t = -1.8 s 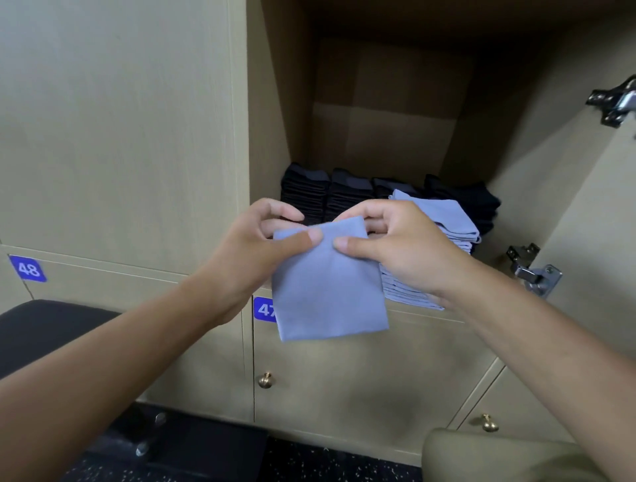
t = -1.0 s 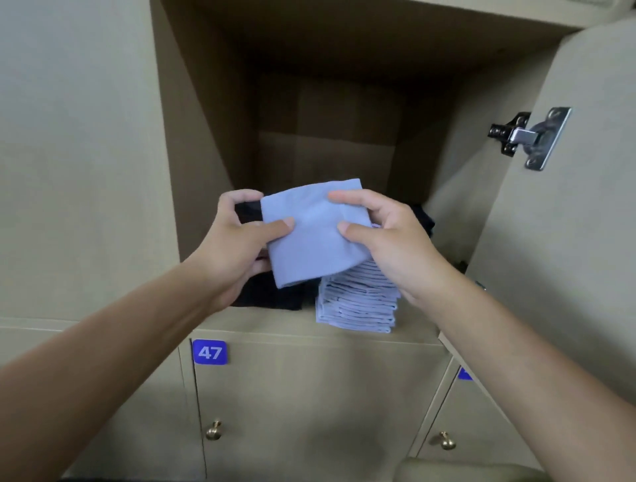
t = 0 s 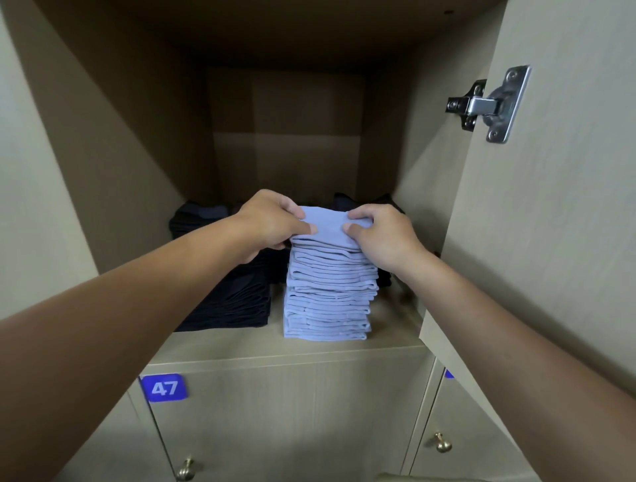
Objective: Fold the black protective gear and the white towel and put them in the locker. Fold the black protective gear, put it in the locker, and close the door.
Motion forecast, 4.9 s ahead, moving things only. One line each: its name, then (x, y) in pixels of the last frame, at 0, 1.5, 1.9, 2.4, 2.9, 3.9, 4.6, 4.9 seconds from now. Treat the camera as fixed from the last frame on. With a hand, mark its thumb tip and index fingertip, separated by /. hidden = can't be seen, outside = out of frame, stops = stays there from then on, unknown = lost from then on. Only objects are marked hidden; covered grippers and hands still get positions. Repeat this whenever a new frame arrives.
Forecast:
folded white towel: (326, 225) (312, 219) stops
black protective wrap: hidden outside outside outside outside outside outside (106, 401)
left hand: (320, 226)/(308, 219) outside outside unknown
right hand: (344, 220)/(347, 212) (76, 391)/(87, 367) outside outside outside outside (10, 439)/outside (167, 389)/(172, 391)

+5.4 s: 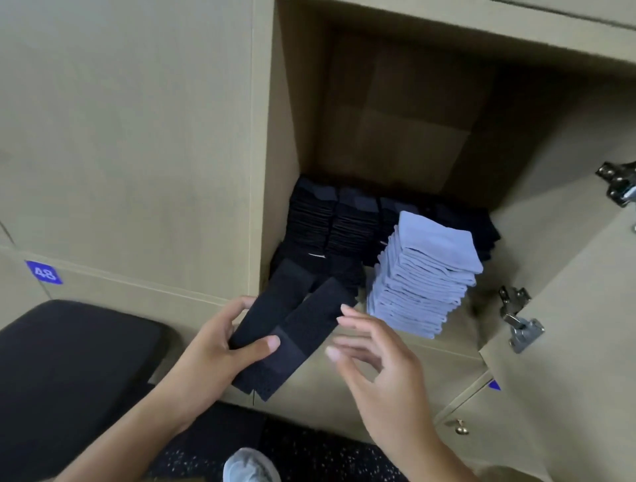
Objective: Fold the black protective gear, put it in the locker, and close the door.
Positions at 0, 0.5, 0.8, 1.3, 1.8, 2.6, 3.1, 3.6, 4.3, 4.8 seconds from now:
black protective wrap: (266, 316) (249, 337) (232, 342) (211, 347) (231, 360) (234, 357) (243, 344) (241, 378) (296, 252) (305, 250)
black protective wrap: (296, 338) (282, 360) (270, 360) (265, 354) (310, 241) (307, 260) (309, 265) (309, 265) hidden hidden
left hand: (275, 340)/(276, 316) (263, 358)/(276, 320) (251, 358)/(265, 321) (236, 334)/(256, 321) (245, 342)/(259, 343) (249, 342)/(261, 344) (250, 343)/(266, 331) (258, 373)/(269, 376) (253, 351)/(255, 342) (256, 352)/(259, 343)
right hand: (332, 350)/(338, 324) (299, 377)/(283, 346) (279, 387)/(273, 353) (282, 381)/(274, 346) (320, 263)/(324, 237) (310, 285)/(312, 261) (292, 322)/(296, 311) (279, 380)/(273, 357) (319, 278)/(323, 256) (322, 271)/(323, 251)

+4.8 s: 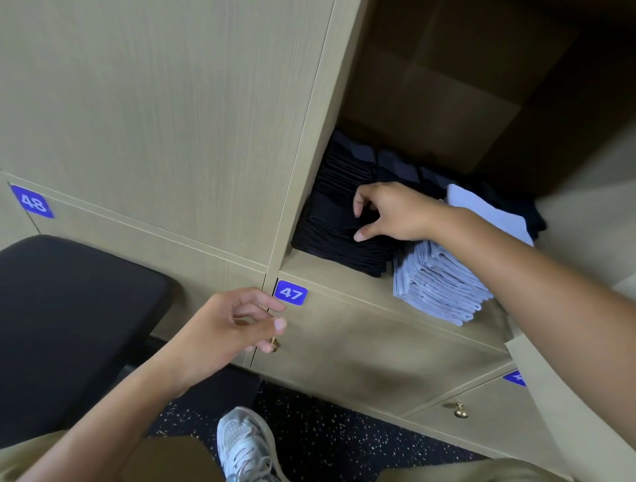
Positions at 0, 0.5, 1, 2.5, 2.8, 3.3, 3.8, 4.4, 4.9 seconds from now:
wooden locker door (number 34): (581, 403) (581, 403) (581, 403) (581, 403) (581, 403) outside outside (520, 188) (399, 161)
left hand: (283, 321)/(284, 310) (288, 324)/(289, 314) (285, 332)/(281, 328) outside outside outside outside (212, 429)/(204, 415) (202, 357)/(195, 355)
right hand: (354, 240)/(358, 217) (343, 252)/(348, 231) (342, 244)/(347, 219) unknown

